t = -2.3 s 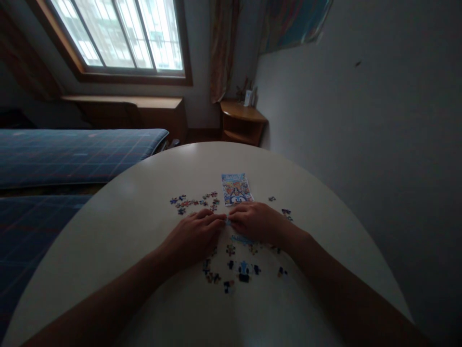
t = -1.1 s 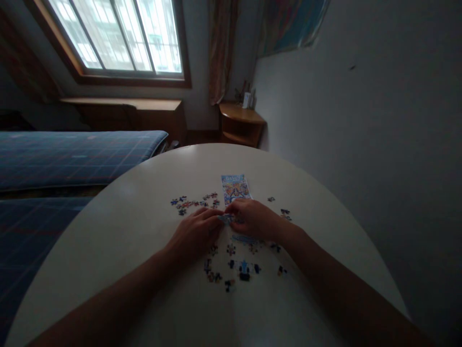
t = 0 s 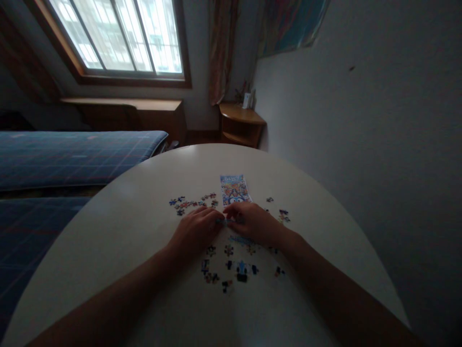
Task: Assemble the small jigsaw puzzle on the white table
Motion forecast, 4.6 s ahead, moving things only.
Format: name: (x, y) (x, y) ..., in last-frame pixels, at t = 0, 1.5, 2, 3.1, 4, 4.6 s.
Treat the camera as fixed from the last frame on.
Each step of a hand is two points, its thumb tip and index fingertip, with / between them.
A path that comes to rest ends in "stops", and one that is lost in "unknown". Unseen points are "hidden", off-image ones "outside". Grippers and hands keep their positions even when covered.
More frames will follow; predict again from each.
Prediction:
right hand: (231, 224)/(224, 215) (230, 215)/(222, 208) (227, 226)/(224, 220) (229, 226)/(224, 220) (233, 224)/(230, 224) (229, 223)/(223, 222)

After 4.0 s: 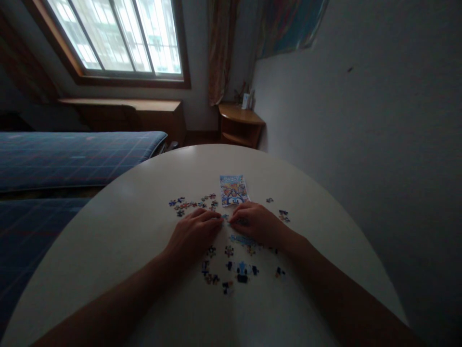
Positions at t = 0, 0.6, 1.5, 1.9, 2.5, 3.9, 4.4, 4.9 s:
right hand: (233, 225)/(230, 225) (229, 224)/(222, 223) (229, 227)/(223, 226) (231, 231)/(221, 225) (232, 235)/(221, 226) (222, 229)/(220, 226) stops

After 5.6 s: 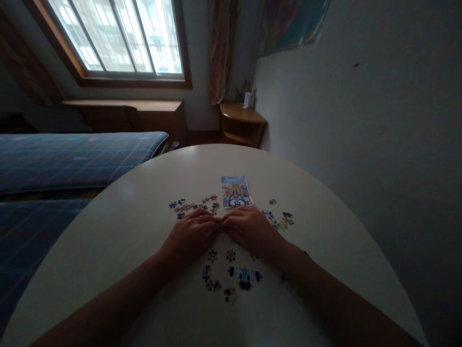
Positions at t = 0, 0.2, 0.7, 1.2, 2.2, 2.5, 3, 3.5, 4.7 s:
light blue joined puzzle section: hidden hidden (219, 226) (219, 225) (219, 224) (220, 223) (224, 223) (229, 222) (229, 223)
left hand: (217, 230)/(222, 230) (217, 227)/(222, 229) (201, 219)/(204, 217) (212, 228)/(222, 227) (213, 231)/(219, 229) (214, 234)/(223, 230) (218, 230)/(219, 229) (221, 239)/(230, 228) (222, 242)/(230, 227)
right hand: (224, 229)/(221, 230) (224, 229)/(221, 229) (225, 227)/(222, 229) (223, 230)/(221, 229) (223, 228)/(224, 230) (226, 232)/(222, 233) (245, 229)/(237, 228) (243, 227)/(239, 229) (239, 227)/(239, 227)

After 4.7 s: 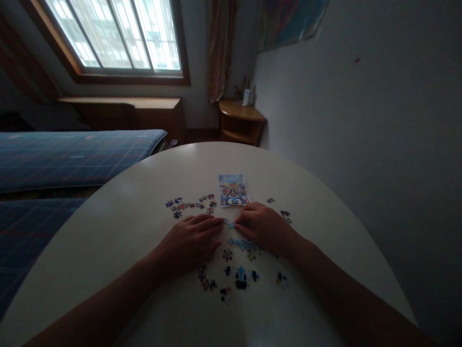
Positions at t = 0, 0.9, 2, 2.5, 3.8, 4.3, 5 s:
left hand: (219, 241)/(227, 226) (217, 239)/(225, 226) (223, 263)/(239, 252) (220, 245)/(233, 232) (233, 256)/(243, 233) (210, 229)/(218, 226) (210, 230)/(218, 227)
right hand: (236, 226)/(237, 226) (242, 228)/(232, 217) (283, 216)/(279, 214) (250, 223)/(247, 220) (242, 219)/(239, 208) (222, 223)/(218, 213) (223, 228)/(221, 220)

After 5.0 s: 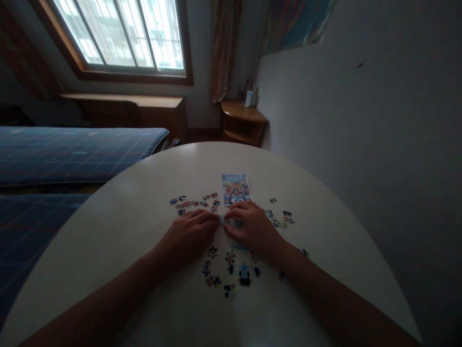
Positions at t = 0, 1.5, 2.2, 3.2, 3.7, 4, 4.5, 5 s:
small blue patterned puzzle piece: hidden (234, 222) (233, 223) (233, 222) (232, 222) (236, 218) (252, 210) hidden
right hand: (226, 226)/(224, 218) (239, 226)/(236, 221) (239, 225)/(237, 223) (238, 225)/(236, 221) (238, 224)/(236, 222) (242, 220)/(239, 218) (256, 216)/(253, 215) (242, 224)/(240, 221)

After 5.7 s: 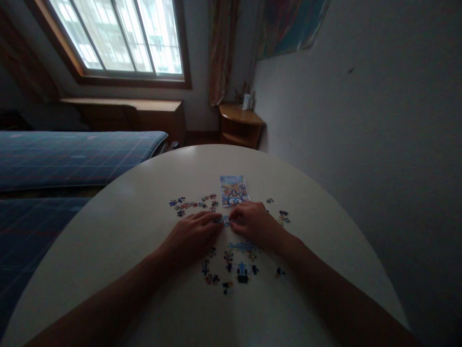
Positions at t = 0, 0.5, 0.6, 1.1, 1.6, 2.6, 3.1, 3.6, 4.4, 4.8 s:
light blue puzzle edge strip: hidden hidden hidden hidden (250, 218) (237, 226) stops
left hand: (218, 230)/(224, 228) (217, 230)/(225, 227) (217, 230)/(225, 226) (219, 233)/(230, 225) (225, 237)/(228, 227) stops
right hand: (232, 224)/(229, 221) (232, 224)/(233, 225) (233, 225)/(232, 226) (236, 235)/(229, 229) (252, 220)/(249, 214) (243, 226)/(241, 224) (241, 227)/(239, 226) (241, 228)/(238, 226) (237, 216)/(231, 212) (239, 219)/(229, 215)

